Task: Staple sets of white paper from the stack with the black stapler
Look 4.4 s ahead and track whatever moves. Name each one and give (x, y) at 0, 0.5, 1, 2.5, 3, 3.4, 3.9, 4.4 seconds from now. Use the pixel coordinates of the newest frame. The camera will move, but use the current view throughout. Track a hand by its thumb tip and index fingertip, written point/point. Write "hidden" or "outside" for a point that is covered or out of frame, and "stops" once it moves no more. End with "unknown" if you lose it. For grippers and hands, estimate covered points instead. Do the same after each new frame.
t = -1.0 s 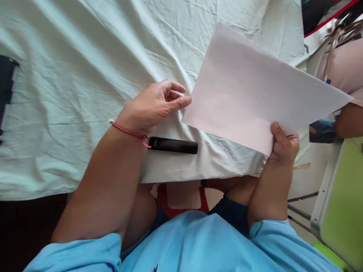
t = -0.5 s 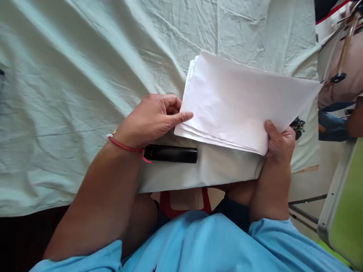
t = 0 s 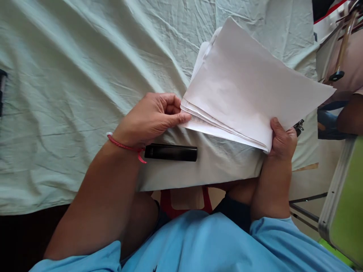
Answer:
stack of white paper: (247, 87) (248, 83) (248, 76) (248, 74) (255, 109) (251, 72) (249, 76) (250, 60)
left hand: (193, 114)/(180, 118) (194, 93)/(179, 107) (192, 95)/(175, 106) (195, 98)/(180, 103) (189, 94)/(172, 89) (174, 76)/(179, 66) unknown
right hand: (272, 117)/(277, 116) (272, 117)/(277, 116) (272, 118)/(276, 115) (274, 118)/(278, 116) (280, 129)/(293, 119) (275, 125)/(290, 118) (272, 125)/(280, 116) (275, 126)/(283, 118)

